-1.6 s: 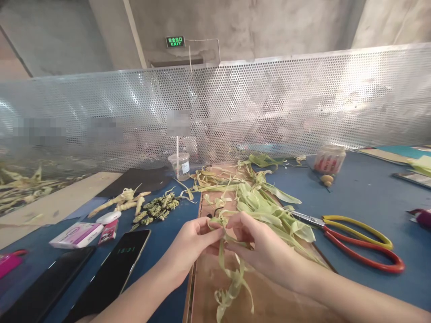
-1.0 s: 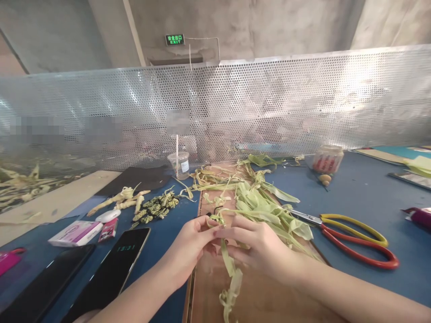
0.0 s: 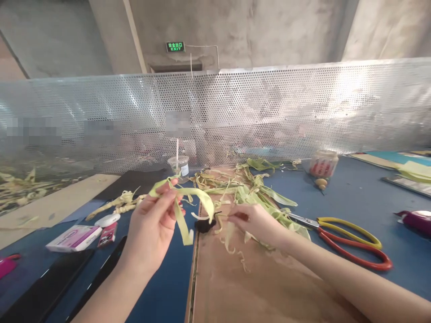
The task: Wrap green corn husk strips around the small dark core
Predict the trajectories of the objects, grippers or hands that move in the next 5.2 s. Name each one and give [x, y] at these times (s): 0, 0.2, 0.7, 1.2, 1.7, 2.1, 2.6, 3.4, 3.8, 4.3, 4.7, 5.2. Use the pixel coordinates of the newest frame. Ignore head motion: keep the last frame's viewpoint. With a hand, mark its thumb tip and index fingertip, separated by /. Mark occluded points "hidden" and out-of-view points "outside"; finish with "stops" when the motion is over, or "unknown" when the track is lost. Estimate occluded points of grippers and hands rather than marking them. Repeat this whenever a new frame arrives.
knotted green corn husk strips with small dark core: [172, 189] [200, 208] [219, 226] [222, 227] [223, 228] [223, 228] [219, 224] [216, 222] [220, 221] [225, 231] [225, 232] [227, 236]
left hand: [178, 192]/[174, 188] [201, 206]/[197, 203] [225, 224]/[224, 224] [229, 228]/[229, 234] [233, 234]/[231, 231] [230, 232]/[228, 234] [220, 222]/[221, 228] [215, 219]/[213, 228] [221, 220]/[221, 227] [226, 229]/[221, 236] [225, 232]/[221, 238] [221, 237]/[225, 244]
right hand: [232, 217]/[232, 222] [232, 220]/[228, 209] [230, 253]/[219, 233] [232, 234]/[229, 234] [234, 229]/[235, 241] [233, 224]/[233, 239] [231, 230]/[226, 230] [242, 228]/[245, 226] [245, 225]/[235, 205] [250, 203]/[237, 213] [248, 206]/[232, 224] [239, 216]/[244, 242]

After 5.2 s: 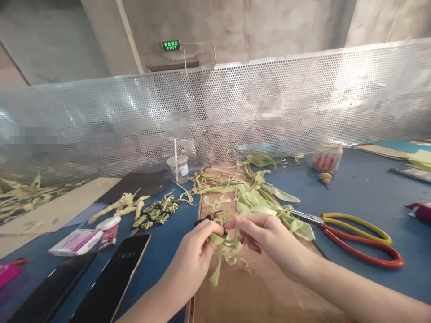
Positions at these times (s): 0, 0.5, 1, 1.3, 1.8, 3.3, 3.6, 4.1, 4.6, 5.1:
knotted green corn husk strips with small dark core: [225, 238] [220, 227] [215, 227] [212, 230] [210, 228] [218, 234] [220, 230] [220, 228] [221, 230] [221, 232]
left hand: [219, 239]/[223, 245] [223, 226]/[225, 231] [208, 217]/[226, 222] [203, 219]/[225, 221] [204, 221]/[222, 224] [220, 230]/[219, 244] [222, 228]/[226, 230] [222, 227]/[222, 212] [223, 228]/[230, 232] [222, 229]/[228, 237]
right hand: [236, 216]/[242, 243] [242, 204]/[238, 226] [244, 206]/[248, 236] [244, 210]/[250, 243] [243, 210]/[253, 238] [242, 245]/[220, 239] [241, 233]/[223, 233] [241, 222]/[226, 220] [244, 211]/[237, 225] [246, 203]/[243, 225]

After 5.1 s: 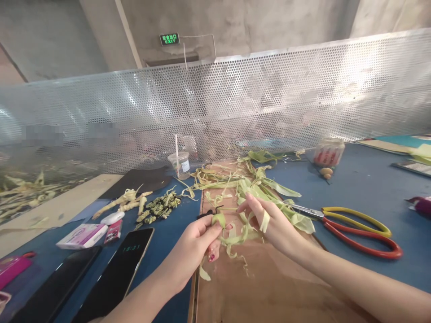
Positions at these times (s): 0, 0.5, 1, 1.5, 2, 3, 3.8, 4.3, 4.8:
knotted green corn husk strips with small dark core: [224, 225] [221, 224] [215, 219] [212, 221] [212, 225] [215, 224] [213, 207] [221, 211] [223, 218]
left hand: [224, 222]/[230, 230] [221, 219]/[226, 225] [216, 214]/[222, 217] [207, 212]/[220, 209] [206, 210]/[220, 207] [211, 213]/[226, 209] [204, 210]/[200, 225] [215, 212]/[213, 204] [211, 205]/[226, 232]
right hand: [247, 197]/[244, 218] [236, 213]/[238, 224] [241, 205]/[245, 224] [237, 251]/[236, 245] [249, 254]/[223, 237] [229, 226]/[223, 235] [249, 196]/[248, 204] [246, 201]/[244, 213] [244, 204]/[243, 216]

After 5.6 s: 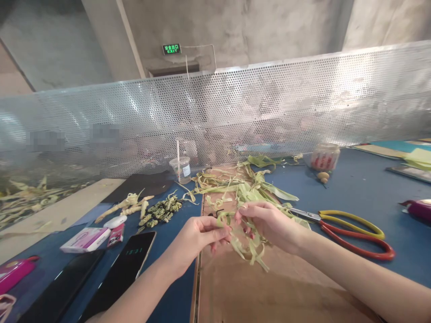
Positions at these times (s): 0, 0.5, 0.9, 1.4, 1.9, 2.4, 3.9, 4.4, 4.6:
knotted green corn husk strips with small dark core: [228, 224] [229, 225] [228, 231] [228, 234] [226, 231] stops
left hand: [229, 231]/[231, 234] [228, 229]/[227, 226] [234, 239]/[234, 224] [232, 237]/[236, 225] [230, 232]/[231, 226] [230, 225]/[229, 219] [226, 226]/[222, 224] stops
right hand: [241, 213]/[241, 222] [242, 216]/[239, 225] [237, 219]/[235, 231] [237, 223]/[232, 232] [234, 233]/[225, 231] [232, 246]/[216, 219] [232, 213]/[230, 209] [233, 236]/[225, 211] [233, 236]/[224, 217]

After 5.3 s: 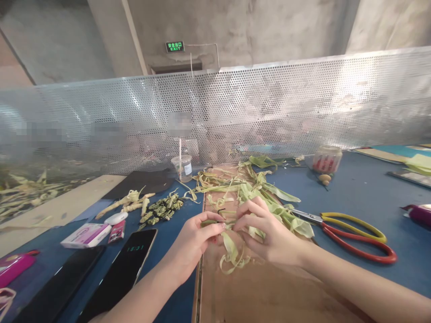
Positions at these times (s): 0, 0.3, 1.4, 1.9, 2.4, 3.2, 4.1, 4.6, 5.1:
knotted green corn husk strips with small dark core: [227, 228] [227, 230] [237, 238] [235, 242] [225, 233] [224, 226] [225, 229] [224, 230] [221, 229]
left hand: [225, 225]/[224, 222] [228, 229]/[227, 226] [239, 236]/[245, 255] [239, 234]/[236, 245] [225, 220]/[226, 229] [227, 222]/[229, 236] [230, 222]/[233, 235] [229, 224]/[230, 234] [219, 217]/[224, 219]
right hand: [246, 234]/[237, 237] [240, 237]/[231, 231] [229, 217]/[231, 235] [246, 198]/[243, 197] [263, 261]/[270, 259] [230, 227]/[228, 231] [229, 233]/[231, 239] [233, 238]/[237, 232] [230, 250]/[236, 263]

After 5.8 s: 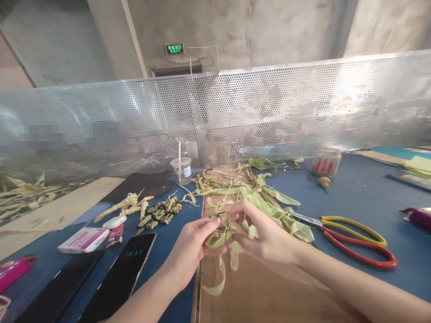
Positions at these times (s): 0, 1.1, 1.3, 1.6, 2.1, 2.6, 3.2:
knotted green corn husk strips with small dark core: [222, 231] [213, 229] [214, 229] stops
left hand: [221, 221]/[227, 227] [211, 216]/[215, 228] [212, 216]/[215, 230] [214, 219]/[213, 234] [217, 220]/[219, 232] [216, 216]/[217, 231] [213, 217]/[216, 231]
right hand: [241, 239]/[232, 223] [253, 260]/[255, 255] [257, 260]/[260, 255] [260, 253]/[262, 242] [258, 242]/[259, 237] [259, 239]/[261, 233] [267, 236]/[267, 232]

